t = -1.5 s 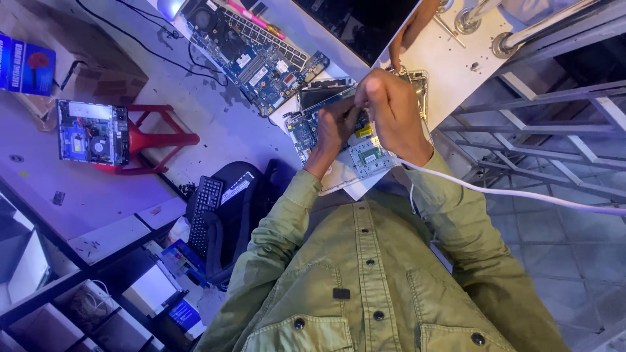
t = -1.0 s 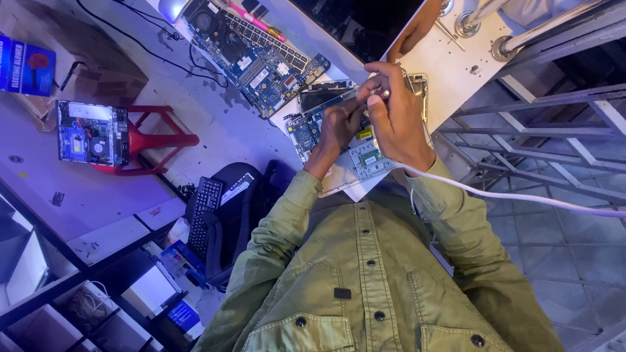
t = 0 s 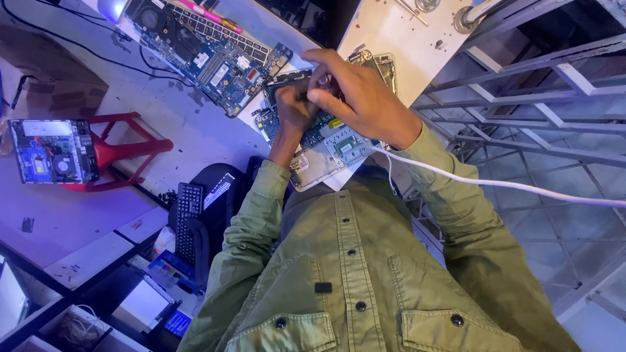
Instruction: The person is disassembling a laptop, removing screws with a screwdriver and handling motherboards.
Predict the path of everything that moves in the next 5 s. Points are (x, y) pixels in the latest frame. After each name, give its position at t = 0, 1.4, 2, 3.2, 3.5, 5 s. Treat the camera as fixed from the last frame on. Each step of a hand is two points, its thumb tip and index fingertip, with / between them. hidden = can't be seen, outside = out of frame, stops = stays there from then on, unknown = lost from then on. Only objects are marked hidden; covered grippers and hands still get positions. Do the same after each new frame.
red-handled screwdriver: (325, 80) (382, 87) (347, 67) (350, 66) (426, 49) (393, 76)
left hand: (323, 90)/(315, 99) (318, 110)/(310, 95) (319, 107)/(310, 92) (318, 107)/(312, 92) (321, 105)/(313, 86) (350, 111)/(336, 76)
right hand: (310, 92)/(303, 58) (366, 103)/(374, 88) (343, 81)/(343, 79) (342, 77)/(351, 76) (407, 42)/(397, 60) (402, 71)/(382, 87)

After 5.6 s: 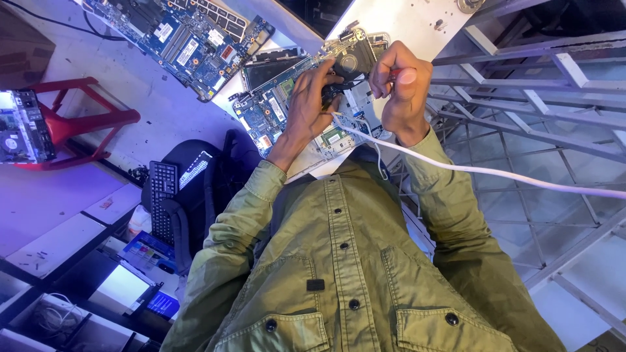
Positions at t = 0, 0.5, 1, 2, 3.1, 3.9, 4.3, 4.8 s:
red-handled screwdriver: (396, 75) (397, 66) (380, 59) (390, 67) hidden hidden (395, 45) (421, 32)
left hand: (344, 98)/(330, 60) (352, 87)/(360, 73) (355, 81)/(347, 77) (339, 87)/(348, 82) (343, 81)/(339, 51) (355, 58)/(363, 39) (365, 53)/(358, 44) (362, 54)/(359, 43)
right hand: (408, 74)/(381, 84) (416, 55)/(385, 75) (365, 71)/(358, 60) (389, 77)/(361, 26) (428, 14)/(403, 41) (417, 4)/(401, 44) (403, 21)/(382, 29) (408, 29)/(388, 33)

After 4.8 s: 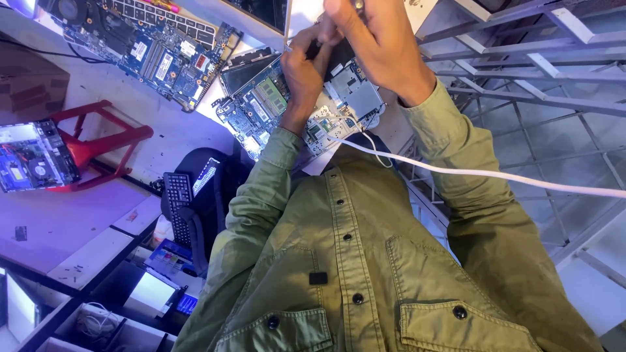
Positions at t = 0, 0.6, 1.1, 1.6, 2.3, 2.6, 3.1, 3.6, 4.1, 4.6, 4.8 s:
red-handled screwdriver: (354, 8) (345, 17) (329, 35) (320, 44) (312, 42) (318, 38) (318, 42) (317, 46) stops
left hand: (331, 39)/(325, 29) (329, 38)/(335, 22) (308, 72)/(296, 47) (295, 68)/(292, 53) (291, 67)/(291, 53) (319, 77)/(290, 52) (316, 77)/(290, 53) (316, 76)/(289, 54) (313, 78)/(288, 55) (318, 78)/(291, 56) (320, 78)/(291, 55)
right hand: (335, 7)/(325, 14) (351, 13)/(330, 18) outside/(403, 18) (309, 51)/(307, 52) (311, 51)/(308, 45) (311, 48)/(308, 46) (314, 46)/(297, 50) (312, 52)/(314, 48) (307, 48)/(312, 50) (312, 50)/(315, 51) (313, 49)/(318, 47)

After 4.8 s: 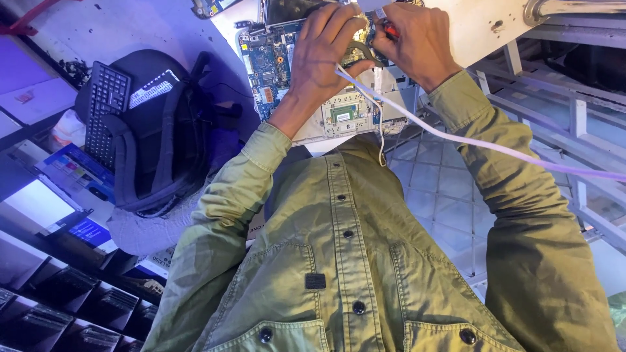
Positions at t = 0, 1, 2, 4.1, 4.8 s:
red-handled screwdriver: (390, 29) (393, 31) (413, 53) hidden hidden
black cooling fan with heat pipe: (372, 49) (372, 49) (390, 46) (390, 56) (400, 54)
left hand: (376, 64)/(362, 22) (376, 67)/(365, 23) (348, 71)/(356, 33) (355, 61)/(358, 46) (357, 60)/(359, 41)
right hand: (382, 27)/(391, 30) (386, 29)/(391, 30) (391, 80)/(397, 25) unknown

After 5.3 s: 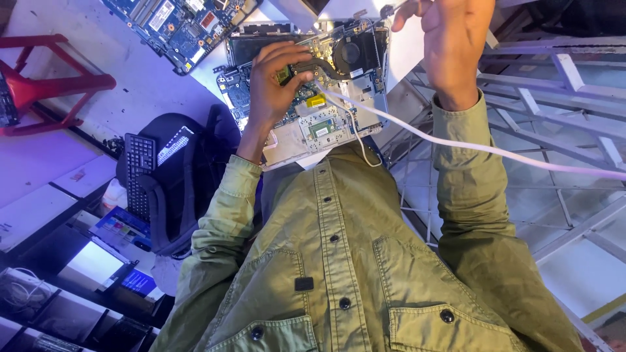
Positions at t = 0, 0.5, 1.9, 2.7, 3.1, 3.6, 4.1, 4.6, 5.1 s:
red-handled screwdriver: hidden (531, 13) (449, 29) (443, 100) (464, 116) (489, 135) hidden hidden hidden
black cooling fan with heat pipe: (349, 55) (353, 55) (415, 3) stops
loose blue motherboard with fan: (171, 18) (171, 18) (171, 18) (149, 11) (132, 21) (153, 149) (303, 187) (351, 162) (348, 150)
left hand: (314, 72)/(310, 55) (317, 77)/(312, 57) (202, 83)/(193, 76) outside/(111, 10) (108, 13)/(85, 3) (145, 133)/(126, 116) (270, 155)/(272, 134) (302, 136)/(303, 116) (303, 131)/(308, 115)
right hand: outside outside (420, 23)/(442, 24) (417, 87)/(424, 88) (440, 98)/(444, 98) (463, 110)/(465, 109) (380, 143)/(369, 131) (399, 133)/(396, 132) (383, 122)/(389, 126)

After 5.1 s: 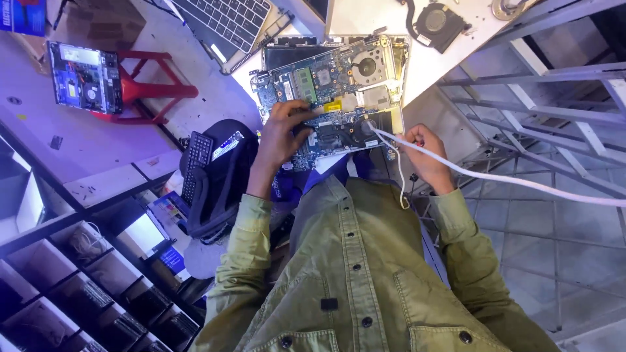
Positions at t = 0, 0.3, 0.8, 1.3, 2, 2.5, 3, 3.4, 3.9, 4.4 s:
red-handled screwdriver: hidden hidden (422, 143) (440, 140) hidden hidden hidden hidden hidden hidden
loose blue motherboard with fan: (323, 137) (320, 135) (320, 135) (317, 141) (314, 148) (305, 148) (307, 149) (307, 151) (315, 142) (316, 138)
left hand: (312, 132)/(317, 116) (321, 112)/(320, 91) (325, 102)/(323, 80) (345, 142)/(348, 139) (355, 174)/(358, 168) (356, 172)/(358, 157) (348, 183)/(344, 178) (332, 181)/(326, 177) (271, 155)/(265, 151) (270, 156)/(253, 146)
right hand: (399, 137)/(405, 142) (402, 135)/(406, 141) (405, 131)/(405, 137) (427, 130)/(430, 132) (416, 178)/(417, 175) (419, 201)/(418, 191) (441, 158)/(441, 161) (470, 140)/(456, 155) (455, 173)/(453, 185) (445, 165)/(440, 177)

